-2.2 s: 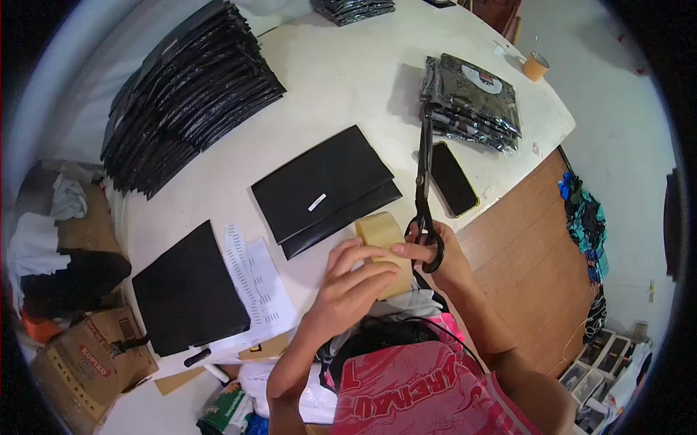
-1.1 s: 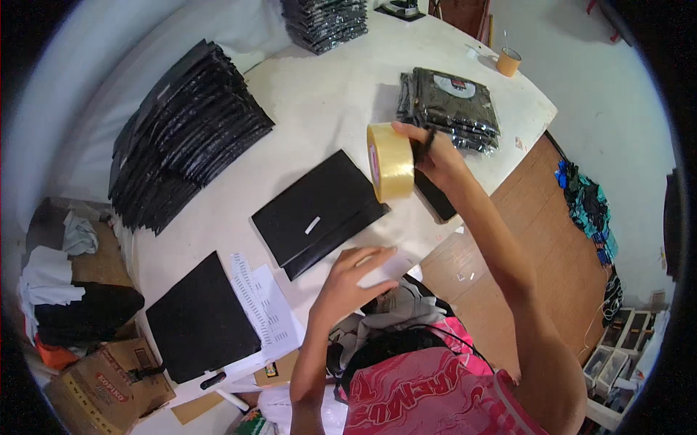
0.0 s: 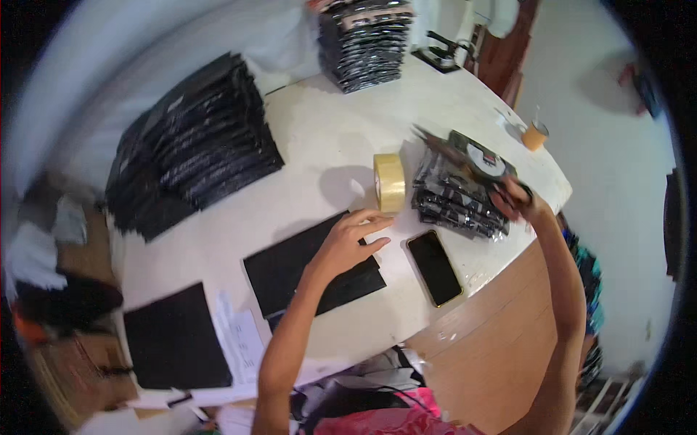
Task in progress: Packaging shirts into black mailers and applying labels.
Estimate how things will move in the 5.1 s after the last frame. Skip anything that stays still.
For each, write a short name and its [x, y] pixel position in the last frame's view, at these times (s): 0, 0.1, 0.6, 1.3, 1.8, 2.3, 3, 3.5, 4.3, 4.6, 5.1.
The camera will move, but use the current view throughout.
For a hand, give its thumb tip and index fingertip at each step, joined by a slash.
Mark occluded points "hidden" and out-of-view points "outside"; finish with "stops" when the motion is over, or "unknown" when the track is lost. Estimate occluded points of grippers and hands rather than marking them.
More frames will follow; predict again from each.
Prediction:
large black-handled scissors: [475, 170] [487, 209] [466, 203] [472, 206] [453, 193] [448, 207] [389, 319] [332, 336] stops
piece of clear tape: [386, 215] [383, 213] [391, 210] [386, 210] [390, 204] [385, 210] [295, 282] [289, 323] [324, 306] [322, 297] [313, 290]
left hand: [385, 241]/[393, 219] [380, 239]/[389, 220] [389, 235]/[395, 220] [383, 231]/[387, 216] [382, 232]/[384, 218] [373, 238]/[377, 226] [303, 312]/[285, 293] [291, 337]/[277, 326] [331, 322]/[331, 311] [328, 312]/[328, 309] [316, 308]/[307, 314]
right hand: [499, 192]/[498, 195] [521, 204]/[510, 216] [505, 208]/[501, 218] [510, 207]/[504, 218] [486, 199]/[485, 209] [470, 221]/[486, 218] [416, 340]/[421, 323] [353, 337]/[342, 318] [325, 301]/[323, 295] [315, 287]/[313, 282] [310, 284]/[293, 261]

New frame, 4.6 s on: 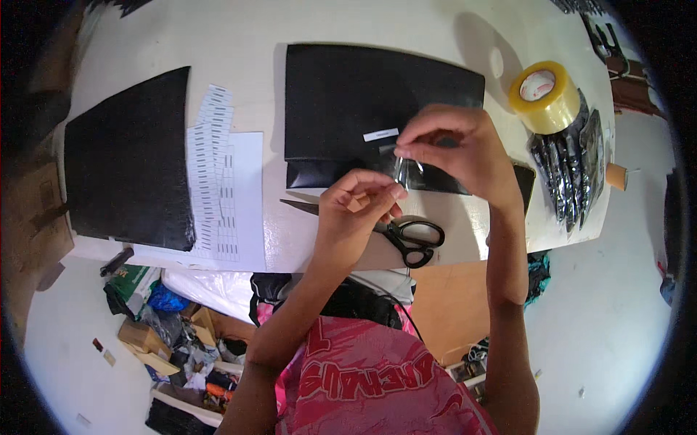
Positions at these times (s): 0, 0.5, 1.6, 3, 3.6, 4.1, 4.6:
piece of clear tape: [401, 169] [389, 148] [386, 149] [395, 160] [393, 160] [394, 157] [399, 156]
left hand: [395, 192]/[394, 186] [378, 175]/[356, 176] [377, 177]/[362, 176] [385, 182]/[366, 183] [381, 182]/[362, 182] [384, 174]/[365, 176] [389, 181]/[366, 167]
right hand: [405, 151]/[406, 141] [390, 137]/[381, 89] [389, 136]/[382, 99] [402, 147]/[404, 117] [418, 140]/[422, 122] [408, 190]/[407, 176] [416, 192]/[415, 183]

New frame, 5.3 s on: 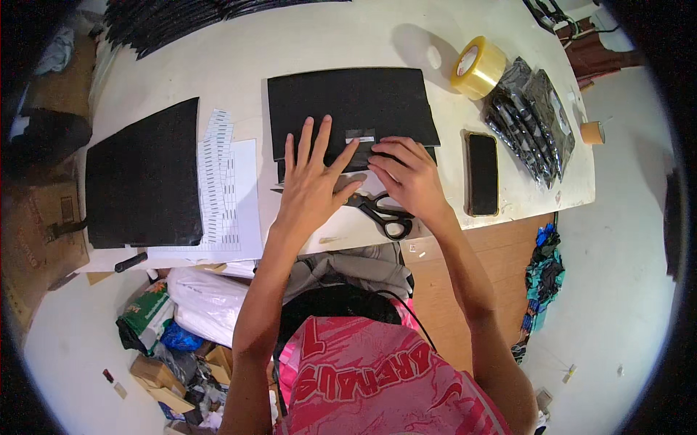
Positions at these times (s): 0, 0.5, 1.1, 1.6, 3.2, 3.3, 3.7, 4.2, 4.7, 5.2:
left hand: [360, 185]/[357, 141] [333, 184]/[315, 144] [310, 173]/[285, 148] [346, 225]/[341, 201] unknown
right hand: [378, 170]/[376, 160] [401, 184]/[399, 164] [411, 168]/[426, 138] [426, 149]/[439, 136] unknown

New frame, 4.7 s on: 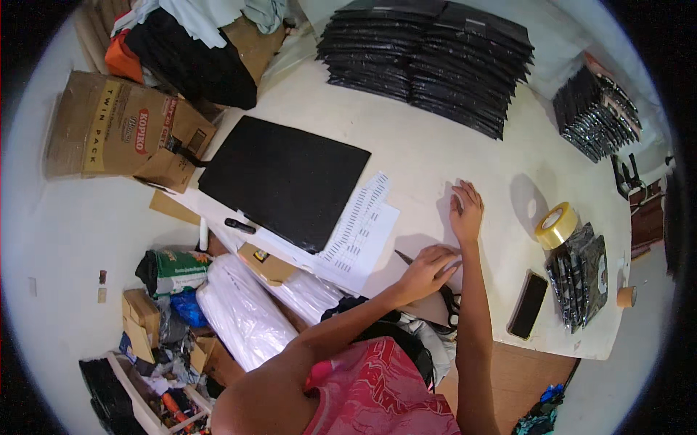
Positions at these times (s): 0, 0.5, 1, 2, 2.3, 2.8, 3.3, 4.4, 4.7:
large black-handled scissors: [444, 291] [444, 291] [444, 291] [444, 291] [444, 291] [449, 287] [440, 289] [447, 274] [447, 274]
strip of white printed labels: [365, 207] [365, 207] [367, 202] [408, 191] [438, 242] [415, 268] [397, 260] [354, 236] [354, 236]
left hand: [453, 271]/[458, 257] [454, 269]/[456, 261] [355, 209]/[366, 180] [370, 182]/[365, 181] [395, 232]/[390, 229] [425, 271]/[431, 271] [408, 264]/[410, 257] [327, 229]/[315, 213] [321, 226]/[311, 214]
right hand: [456, 198]/[456, 188] [454, 198]/[455, 188] [452, 198]/[453, 189] [457, 208]/[455, 199] [456, 266]/[456, 256] [452, 306]/[454, 295] [436, 330]/[443, 316] [437, 315]/[447, 304] [437, 315]/[447, 304]

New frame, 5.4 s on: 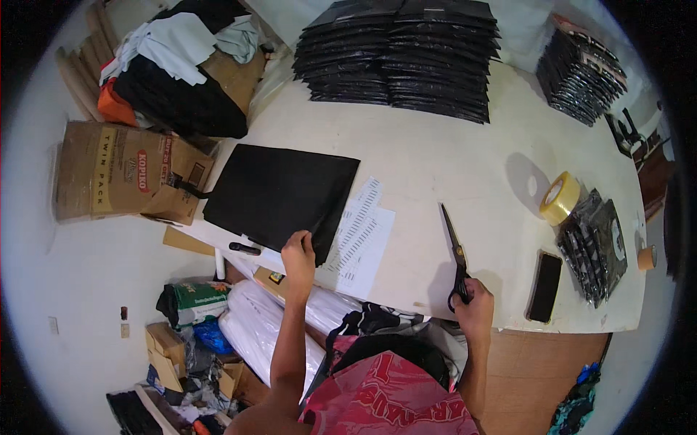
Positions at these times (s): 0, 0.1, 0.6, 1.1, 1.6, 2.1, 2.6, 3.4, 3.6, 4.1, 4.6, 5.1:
large black-handled scissors: [457, 256] [458, 255] [457, 252] [458, 252] [460, 253] [458, 253] [456, 255] [400, 270] [399, 273] [395, 272] [412, 279] [412, 279]
flat black poly mailer: [282, 200] [281, 200] [278, 197] [281, 199] [278, 196] [270, 195] [266, 195] [280, 199] [280, 198] [271, 191] [403, 175] [450, 194]
left hand: [307, 234]/[306, 233] [305, 233]/[304, 232] [306, 233]/[301, 233] [311, 234]/[304, 235] [306, 233]/[300, 230] [298, 223]/[294, 234] [290, 224]/[292, 229] [305, 226]/[301, 219] [310, 223]/[305, 215] [306, 199]/[304, 198] [455, 230]/[463, 223] [442, 259]/[452, 246]
right hand: [458, 296]/[465, 285] [457, 296]/[464, 284] [457, 294]/[465, 282] [456, 294]/[466, 281] [456, 294]/[465, 282] [455, 294]/[465, 281] [455, 296]/[464, 281] [438, 293]/[431, 277] [437, 295]/[430, 278] [429, 294]/[419, 277] [464, 274]/[474, 262] [516, 272]/[528, 264]

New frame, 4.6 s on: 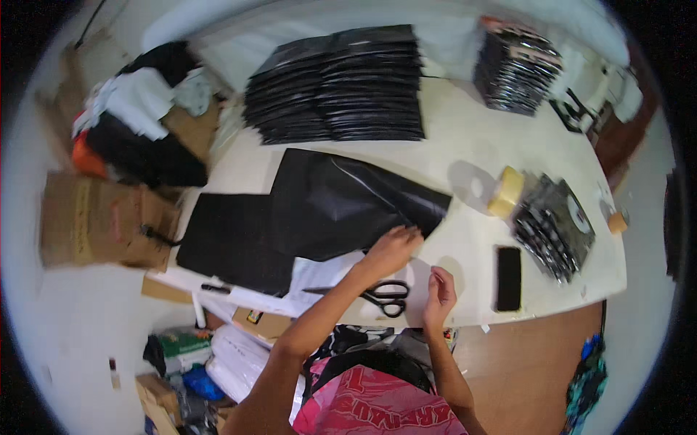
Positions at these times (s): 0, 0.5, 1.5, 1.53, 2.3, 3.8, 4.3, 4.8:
flat black poly mailer: [348, 203] [396, 212] [388, 213] [388, 213] [372, 202] [389, 214] [406, 221] [423, 215]
olive camouflage shirt in clear bag: [567, 215] [567, 215] [565, 226] [564, 235] [491, 288] [441, 279] [450, 283] hidden
left hand: [406, 245]/[413, 237] [400, 274]/[407, 260] [403, 273]/[411, 252] [403, 273]/[410, 253] [401, 243]/[401, 234] [427, 256]/[433, 238] [439, 270]/[449, 251] [435, 282]/[458, 263]
right hand: [423, 283]/[430, 271] [475, 270]/[486, 261] [569, 237]/[560, 242] [569, 243]/[559, 247] [505, 305]/[498, 300] [443, 282]/[437, 274] [442, 281]/[435, 273] [435, 276]/[426, 266]

